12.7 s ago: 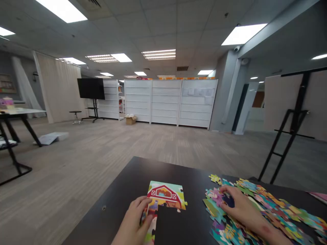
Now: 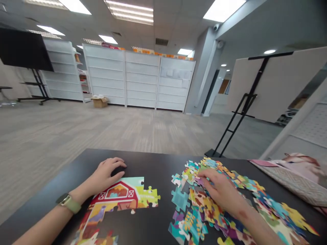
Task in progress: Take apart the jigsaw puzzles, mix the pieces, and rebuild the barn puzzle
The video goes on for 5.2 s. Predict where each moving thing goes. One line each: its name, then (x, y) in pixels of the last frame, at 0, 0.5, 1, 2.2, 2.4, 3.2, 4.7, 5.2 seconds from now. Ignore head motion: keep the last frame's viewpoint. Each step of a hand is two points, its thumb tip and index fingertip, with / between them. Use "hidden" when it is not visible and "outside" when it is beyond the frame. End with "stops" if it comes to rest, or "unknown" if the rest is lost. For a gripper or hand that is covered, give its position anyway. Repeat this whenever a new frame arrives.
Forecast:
brown and white cow-spotted puzzle piece: hidden hidden (193, 191) (192, 182) (191, 177) (178, 192) hidden hidden
right hand: (201, 176)/(196, 178) (203, 193)/(198, 193) (206, 181)/(202, 184) (198, 176)/(192, 170) (196, 176)/(194, 172) (200, 196)/(190, 182) unknown

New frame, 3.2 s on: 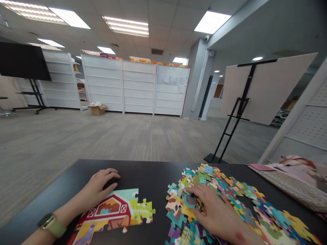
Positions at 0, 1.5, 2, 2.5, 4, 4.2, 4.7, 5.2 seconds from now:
brown and white cow-spotted puzzle piece: (174, 205) hidden hidden (161, 236) (159, 216) (159, 214) (160, 214) (160, 236)
left hand: (116, 183)/(120, 180) (116, 183)/(119, 180) (116, 183)/(120, 179) (118, 186)/(121, 179) (131, 233)/(143, 209) (131, 233)/(142, 209) (130, 231)/(151, 210) (130, 231)/(151, 219)

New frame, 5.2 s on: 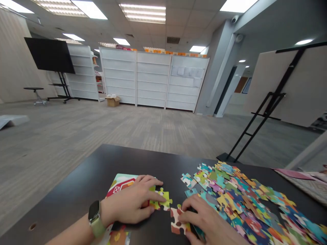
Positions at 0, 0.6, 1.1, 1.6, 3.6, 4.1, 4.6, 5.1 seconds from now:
left hand: (151, 210)/(170, 204) (151, 211)/(170, 204) (152, 207)/(168, 199) (150, 190)/(158, 190) (152, 192)/(156, 192) (152, 191)/(157, 192) (151, 190)/(155, 190) (151, 190)/(154, 189)
right hand: (191, 231)/(178, 231) (191, 232)/(177, 232) (197, 231)/(186, 218) (302, 242)/(287, 221) outside/(183, 224) unknown

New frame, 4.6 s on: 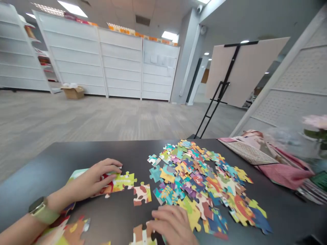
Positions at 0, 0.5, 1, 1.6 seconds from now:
right hand: outside/(154, 228) (248, 219)/(245, 207) (259, 209)/(254, 202) (247, 219)/(239, 208)

